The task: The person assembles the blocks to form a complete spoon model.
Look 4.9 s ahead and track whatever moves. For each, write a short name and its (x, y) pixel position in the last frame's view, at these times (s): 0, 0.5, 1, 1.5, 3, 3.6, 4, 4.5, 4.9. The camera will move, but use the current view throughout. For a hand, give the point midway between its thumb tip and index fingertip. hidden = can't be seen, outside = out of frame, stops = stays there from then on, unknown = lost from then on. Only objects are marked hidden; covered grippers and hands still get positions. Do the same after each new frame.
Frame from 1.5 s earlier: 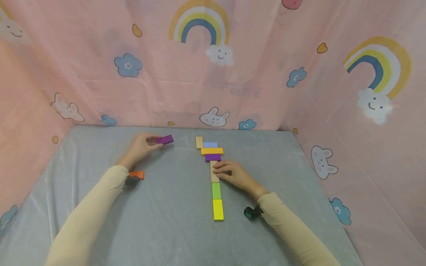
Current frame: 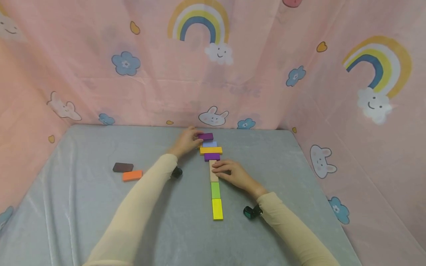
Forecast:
left hand: (210, 136) (212, 137) (212, 137) (213, 137) (213, 138) (209, 137) (205, 134) (181, 134) (150, 143)

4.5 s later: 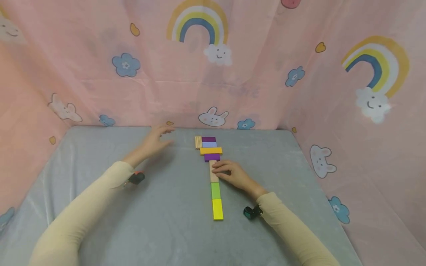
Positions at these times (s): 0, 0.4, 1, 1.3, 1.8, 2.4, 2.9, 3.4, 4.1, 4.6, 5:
dark brown block: (124, 168) (124, 168) (124, 168) (124, 167) (126, 166) (126, 165) (126, 164) (128, 164) (143, 158) (162, 154) (176, 148)
left hand: (181, 135) (150, 143) (128, 165) (131, 166) (133, 164) (135, 165) (134, 165) (136, 165) (150, 158) (169, 154) (182, 148)

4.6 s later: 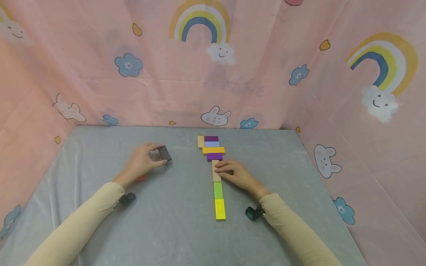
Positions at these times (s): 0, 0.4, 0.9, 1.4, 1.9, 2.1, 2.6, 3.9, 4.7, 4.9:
dark brown block: (164, 154) (178, 148) (199, 146) (214, 141) (221, 139) stops
left hand: (171, 153) (184, 147) (206, 146) (220, 141) (227, 139) stops

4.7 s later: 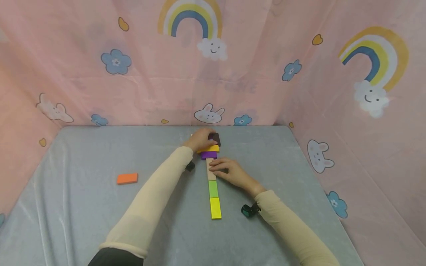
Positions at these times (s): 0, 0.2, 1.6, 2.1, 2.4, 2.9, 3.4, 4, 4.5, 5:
left hand: (222, 137) (222, 137) (185, 131) (152, 145) (140, 156) (132, 171) (132, 176) stops

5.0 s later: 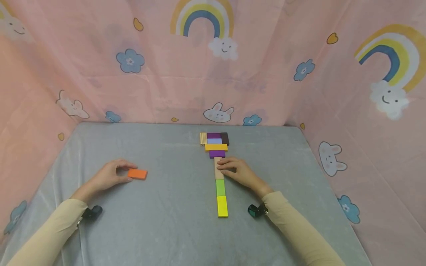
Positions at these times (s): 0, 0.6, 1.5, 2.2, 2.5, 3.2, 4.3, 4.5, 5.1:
orange block: (138, 174) (140, 170) (165, 156) (189, 137) (200, 131) (212, 127) stops
left hand: (143, 173) (144, 170) (168, 156) (192, 139) (202, 133) (215, 127) stops

